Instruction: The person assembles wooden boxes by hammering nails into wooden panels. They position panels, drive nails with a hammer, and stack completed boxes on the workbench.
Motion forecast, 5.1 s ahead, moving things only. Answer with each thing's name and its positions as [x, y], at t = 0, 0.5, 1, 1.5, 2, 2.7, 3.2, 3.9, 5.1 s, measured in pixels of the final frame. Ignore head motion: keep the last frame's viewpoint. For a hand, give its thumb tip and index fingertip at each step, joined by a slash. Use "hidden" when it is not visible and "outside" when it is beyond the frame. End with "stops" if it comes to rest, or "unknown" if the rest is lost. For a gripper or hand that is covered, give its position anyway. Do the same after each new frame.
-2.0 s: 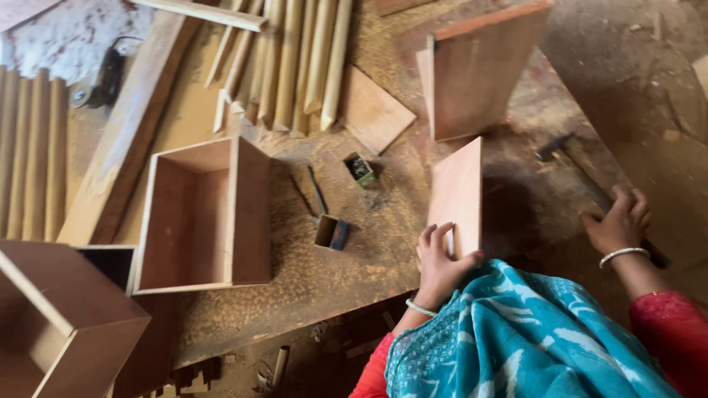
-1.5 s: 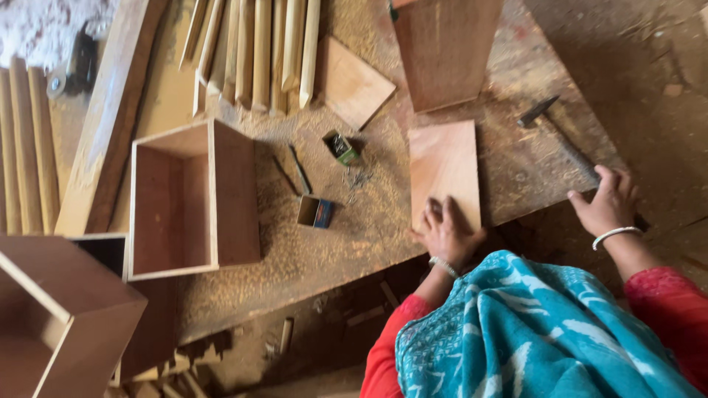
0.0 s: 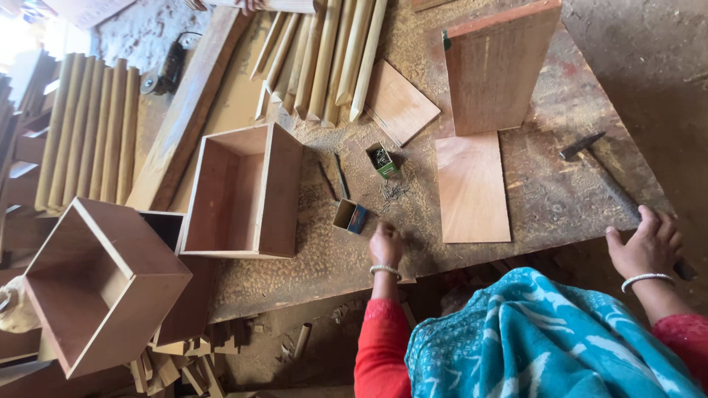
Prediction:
hammer with wooden handle: [611, 184] [623, 188] [609, 197] [638, 235] [598, 284] [566, 290] [544, 269] [543, 264] [570, 258]
small metal nail: hidden [409, 258] [426, 264] [477, 246] hidden hidden hidden hidden [499, 238]
left hand: [395, 230]/[391, 228] [410, 256]/[410, 256] [425, 262]/[425, 262] [475, 249]/[474, 248] [494, 247]/[493, 244] [494, 248]/[494, 244] [495, 249]/[494, 244] [494, 249]/[492, 245] [389, 214]/[385, 213]
right hand: [606, 229]/[642, 209] [614, 232]/[652, 208] [611, 236]/[626, 217] [617, 282]/[624, 280] [601, 318]/[615, 329] [577, 319]/[583, 318] [560, 298]/[576, 306] [560, 291]/[574, 290] [577, 298]/[582, 311]

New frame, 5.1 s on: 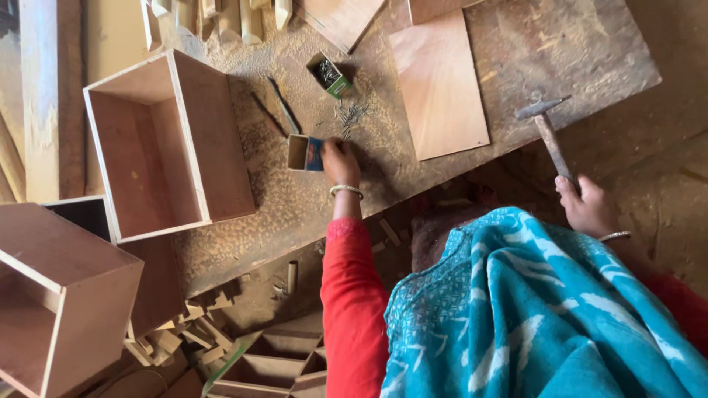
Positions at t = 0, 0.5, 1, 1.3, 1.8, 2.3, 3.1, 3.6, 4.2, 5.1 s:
hammer with wooden handle: [552, 144] [537, 162] [527, 172] [526, 176] [498, 176] [457, 176] [541, 116] [570, 118] stops
light rectangular plywood panel: [439, 86] [439, 86] [439, 86] [439, 86] [439, 86] [439, 86] [438, 95] [467, 146] outside outside
reddish-brown L-shaped wooden box piece: [437, 9] [437, 9] [437, 9] [437, 9] [437, 9] [437, 9] [437, 9] [437, 9] outside outside
small metal nail: [479, 143] [479, 143] [479, 143] [479, 143] [479, 143] [479, 143] [478, 147] [572, 123] outside outside
small metal nail: hidden hidden [419, 157] [419, 158] hidden hidden hidden hidden [625, 60] outside
left hand: [344, 143]/[339, 142] [369, 152]/[363, 145] [417, 159]/[417, 156] [418, 159]/[419, 156] [420, 159]/[419, 155] [417, 161]/[417, 152] [421, 161]/[420, 158] [446, 199]/[446, 197] outside [520, 54]/outside
right hand: [559, 182]/[563, 192] [543, 194]/[550, 206] [533, 203]/[540, 215] [532, 206]/[540, 216] [513, 206]/[527, 214] [483, 197]/[498, 192] [544, 145]/[549, 163] [516, 164]/[500, 163] outside outside

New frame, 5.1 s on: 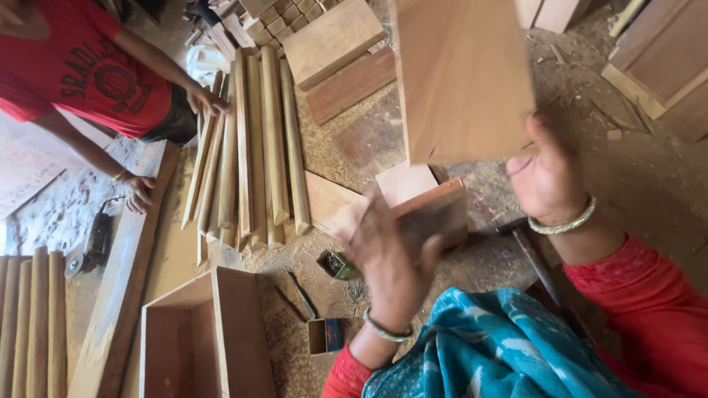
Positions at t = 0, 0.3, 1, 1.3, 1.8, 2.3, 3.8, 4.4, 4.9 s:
light rectangular plywood panel: [465, 66] [529, 49] [519, 70] [458, 84] [377, 131] [381, 136] [386, 136] [385, 141] [382, 142]
small metal nail: [599, 164] [579, 136] [565, 150] [521, 161] [450, 179] [447, 183] [451, 184] [448, 189] [445, 186]
small metal nail: [433, 151] [477, 130] [465, 148] [429, 175] [373, 216] stops
left hand: [441, 243]/[384, 203] [534, 259]/[531, 192] [387, 253]/[343, 233] [413, 250]/[363, 217] [354, 183]/[366, 170] [371, 191]/[364, 171] [376, 193]/[368, 170] [371, 201]/[364, 179] [373, 202]/[366, 179]
right hand: [534, 120]/[514, 106] [596, 108]/[569, 86] [578, 130]/[564, 119] [537, 140]/[521, 135] [451, 157]/[435, 149] [449, 164]/[430, 158] [457, 164]/[438, 156] [475, 210]/[463, 183] [503, 239]/[509, 221]

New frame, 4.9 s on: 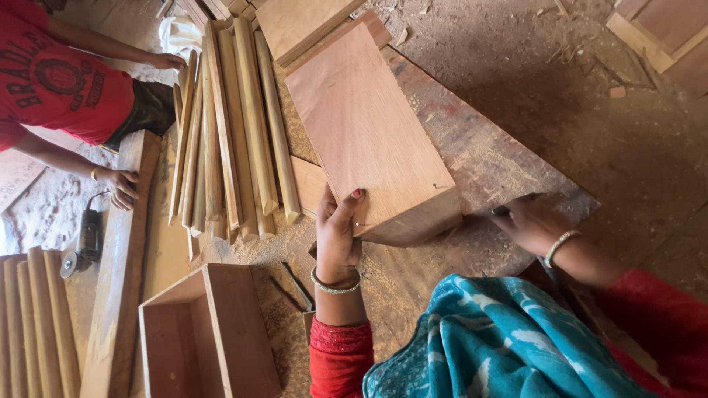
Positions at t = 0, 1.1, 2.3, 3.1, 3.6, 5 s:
hammer with wooden handle: [540, 243] [512, 223] [659, 141] [668, 144] [500, 159] [461, 123]
light rectangular plywood panel: [365, 127] [371, 125] [365, 119] [359, 121] [361, 123] [386, 127]
left hand: [357, 194]/[350, 168] [364, 191]/[358, 164] [361, 191]/[355, 163] [353, 188]/[349, 161] [357, 188]/[352, 161] [375, 187]/[372, 163]
right hand: [495, 220]/[502, 202] [513, 216]/[519, 192] [526, 186]/[525, 167] [516, 188]/[514, 166] [529, 194]/[533, 174] [467, 197]/[469, 171]

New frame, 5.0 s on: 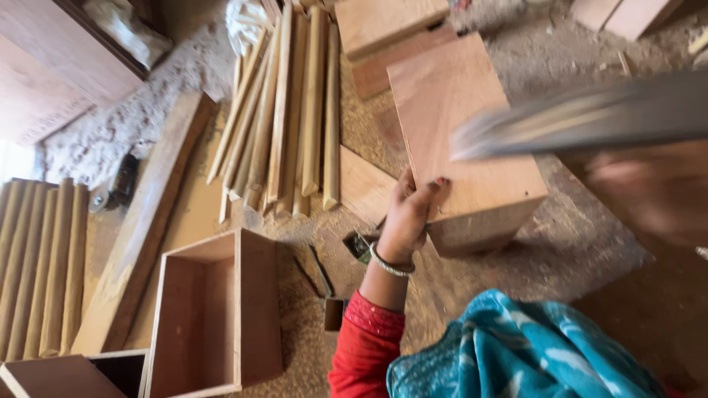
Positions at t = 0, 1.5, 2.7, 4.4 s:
hammer with wooden handle: [586, 122] [501, 202] [554, 260] [591, 292]
light rectangular plywood panel: [462, 127] [464, 125] [415, 136] [473, 189]
reddish-brown L-shaped wooden box piece: [482, 231] [482, 231] [482, 231] [531, 231]
left hand: [437, 181]/[437, 159] [436, 178]/[435, 154] [398, 196]/[402, 188] [348, 113]/[371, 99]
right hand: [538, 207]/[542, 184] [522, 204]/[541, 183] [570, 258]/[573, 258] [621, 223]/[605, 214]

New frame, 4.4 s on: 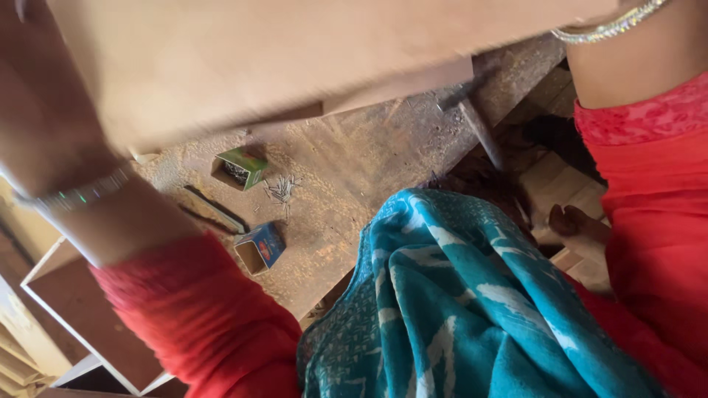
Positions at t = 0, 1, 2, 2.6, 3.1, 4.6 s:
hammer with wooden handle: [479, 130] [464, 114] [463, 59] [474, 63] [479, 37] [509, 14]
light rectangular plywood panel: [299, 44] [228, 79] [237, 76] stops
reddish-brown L-shaped wooden box piece: [376, 93] hidden [375, 141] stops
small metal nail: hidden outside hidden [62, 13] hidden hidden
left hand: outside [195, 160]/[159, 102] [327, 179]/[329, 169] [341, 149]/[330, 143] [348, 149]/[331, 143] [323, 180]/[305, 161]
right hand: [489, 6]/outside [453, 117]/[480, 96] [469, 89]/[487, 75] [479, 90]/[498, 78] [490, 67]/[512, 54] outside/[449, 31]

